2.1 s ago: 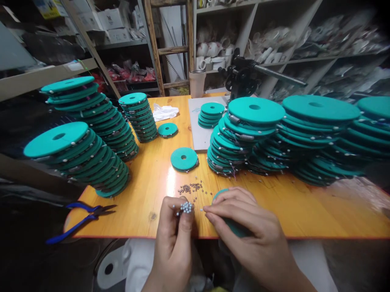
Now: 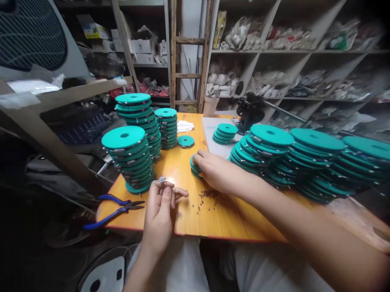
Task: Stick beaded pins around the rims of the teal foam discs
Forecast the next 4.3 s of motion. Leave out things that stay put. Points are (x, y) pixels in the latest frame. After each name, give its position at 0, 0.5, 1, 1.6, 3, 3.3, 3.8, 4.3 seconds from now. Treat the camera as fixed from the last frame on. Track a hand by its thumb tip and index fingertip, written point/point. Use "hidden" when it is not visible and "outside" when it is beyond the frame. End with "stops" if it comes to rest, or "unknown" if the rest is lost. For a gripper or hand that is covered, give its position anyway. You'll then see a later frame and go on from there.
bunch of beaded pins: (161, 182) (160, 181) (183, 195) (215, 215) (222, 200) (215, 193) (222, 198) (215, 195)
teal foam disc: (185, 141) (183, 139) (189, 161) (247, 214) (252, 209) (251, 209) stops
right hand: (202, 170)/(199, 169) (183, 145)/(185, 139) (186, 171)/(195, 162) (244, 222)/(257, 221) (235, 204)/(235, 210) (233, 204)/(232, 209) (234, 203)/(232, 206) (234, 204)/(232, 206)

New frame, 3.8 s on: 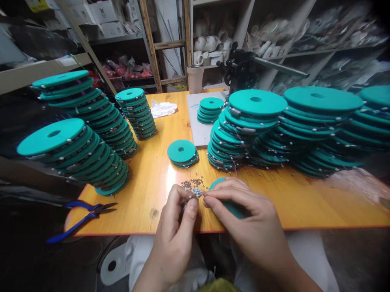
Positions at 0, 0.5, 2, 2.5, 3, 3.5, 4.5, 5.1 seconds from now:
bunch of beaded pins: (196, 192) (187, 190) (200, 191) (150, 182) (117, 181) (118, 183) (128, 198) (184, 220)
teal foam disc: (228, 200) (226, 200) (224, 198) (224, 201) (231, 196) (180, 147) stops
teal foam disc: (130, 95) (130, 95) (130, 95) (130, 95) (130, 95) (130, 95) (182, 190) (221, 213)
left hand: (193, 200)/(192, 207) (189, 196)/(190, 204) (197, 196)/(197, 208) (168, 186)/(165, 196) (136, 182)/(132, 195) (128, 182)/(132, 194) (154, 198)/(159, 192) (192, 213)/(199, 224)
right hand: (208, 198)/(204, 202) (208, 199)/(204, 203) (209, 200)/(205, 203) (217, 206)/(218, 214) (228, 216)/(219, 200) (166, 134)/(163, 135) (172, 211)/(188, 202) (211, 231)/(225, 218)

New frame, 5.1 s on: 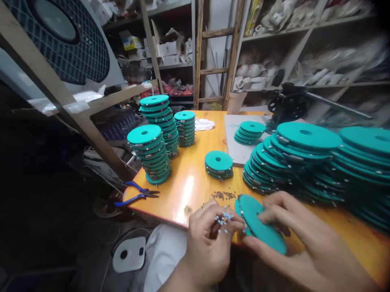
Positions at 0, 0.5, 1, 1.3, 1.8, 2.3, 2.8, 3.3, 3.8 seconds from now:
bunch of beaded pins: (224, 219) (224, 196) (218, 197) (235, 211) (236, 201) (234, 203) (231, 207) (231, 207) (238, 210)
teal foam disc: (261, 224) (272, 226) (257, 226) (288, 232) (295, 230) (285, 225) (283, 226) stops
left hand: (233, 215)/(238, 226) (237, 206)/(233, 213) (233, 205)/(231, 212) (235, 215)/(242, 221) (243, 206)/(240, 212) (237, 207)/(233, 217) (231, 207)/(228, 217) (231, 207)/(229, 217) (233, 209)/(235, 219)
right hand: (250, 237)/(265, 230) (308, 249)/(273, 221) (245, 218)/(237, 202) (283, 243)/(266, 218) (262, 215)/(256, 220) (258, 214)/(253, 217) (257, 220)/(250, 223) (257, 219)/(249, 224) (258, 218)/(254, 220)

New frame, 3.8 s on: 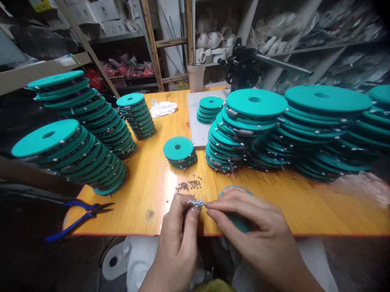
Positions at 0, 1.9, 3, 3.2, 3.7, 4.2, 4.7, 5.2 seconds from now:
bunch of beaded pins: (196, 203) hidden (194, 222) (179, 211) (183, 190) (197, 197) (199, 199) (184, 191)
teal foam disc: (238, 209) (175, 149) stops
teal foam disc: (130, 100) (132, 105) (251, 244) (259, 249) (249, 214) (240, 207) (235, 209) (235, 214)
right hand: (213, 209)/(209, 214) (139, 122)/(133, 106) (260, 260)/(256, 246) (273, 261)/(261, 241) (228, 214)/(211, 200) (206, 201)/(202, 201) (206, 202)/(204, 205) (210, 202)/(207, 207)

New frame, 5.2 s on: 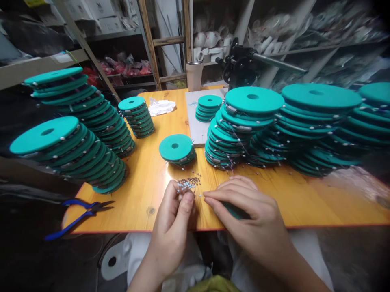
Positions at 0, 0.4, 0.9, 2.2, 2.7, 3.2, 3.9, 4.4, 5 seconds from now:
bunch of beaded pins: (185, 187) (188, 199) (199, 201) (114, 186) (122, 186) (121, 189) (103, 191) (142, 193) (187, 228)
teal foam disc: (235, 208) (237, 209) (239, 208) (170, 139) (175, 137) (177, 132) stops
teal foam disc: (131, 103) (131, 103) (131, 103) (131, 103) (131, 103) (131, 103) (139, 122) (191, 217) (235, 224)
left hand: (191, 192)/(190, 201) (184, 202)/(191, 207) (192, 203)/(201, 208) (133, 185)/(140, 186) (132, 188)/(143, 188) (128, 188)/(142, 187) (116, 189)/(131, 185) (156, 199)/(168, 194) (204, 220)/(210, 235)
right hand: (211, 197)/(207, 202) (211, 199)/(208, 204) (211, 200)/(209, 203) (177, 153)/(177, 152) (175, 154)/(169, 141) (165, 146)/(145, 144) (142, 139)/(142, 125) (191, 243)/(192, 225) (226, 235)/(240, 227)

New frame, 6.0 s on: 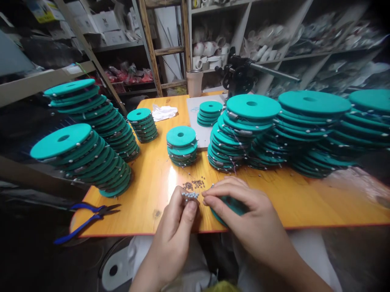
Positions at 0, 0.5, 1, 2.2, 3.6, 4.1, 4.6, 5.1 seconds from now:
bunch of beaded pins: (191, 195) (198, 200) (182, 194) (189, 190) (190, 190) (191, 190) (193, 193) (178, 190)
left hand: (192, 201)/(194, 211) (196, 205)/(200, 214) (186, 197)/(185, 210) (192, 191)/(188, 209) (194, 192)/(190, 207) (195, 191)/(190, 208) (196, 192)/(193, 209) (186, 192)/(184, 206)
right hand: (206, 199)/(203, 201) (203, 200)/(200, 201) (205, 200)/(203, 206) (209, 201)/(206, 202) (212, 199)/(205, 201) (216, 200)/(205, 199) (209, 203)/(205, 200) (208, 204)/(208, 211)

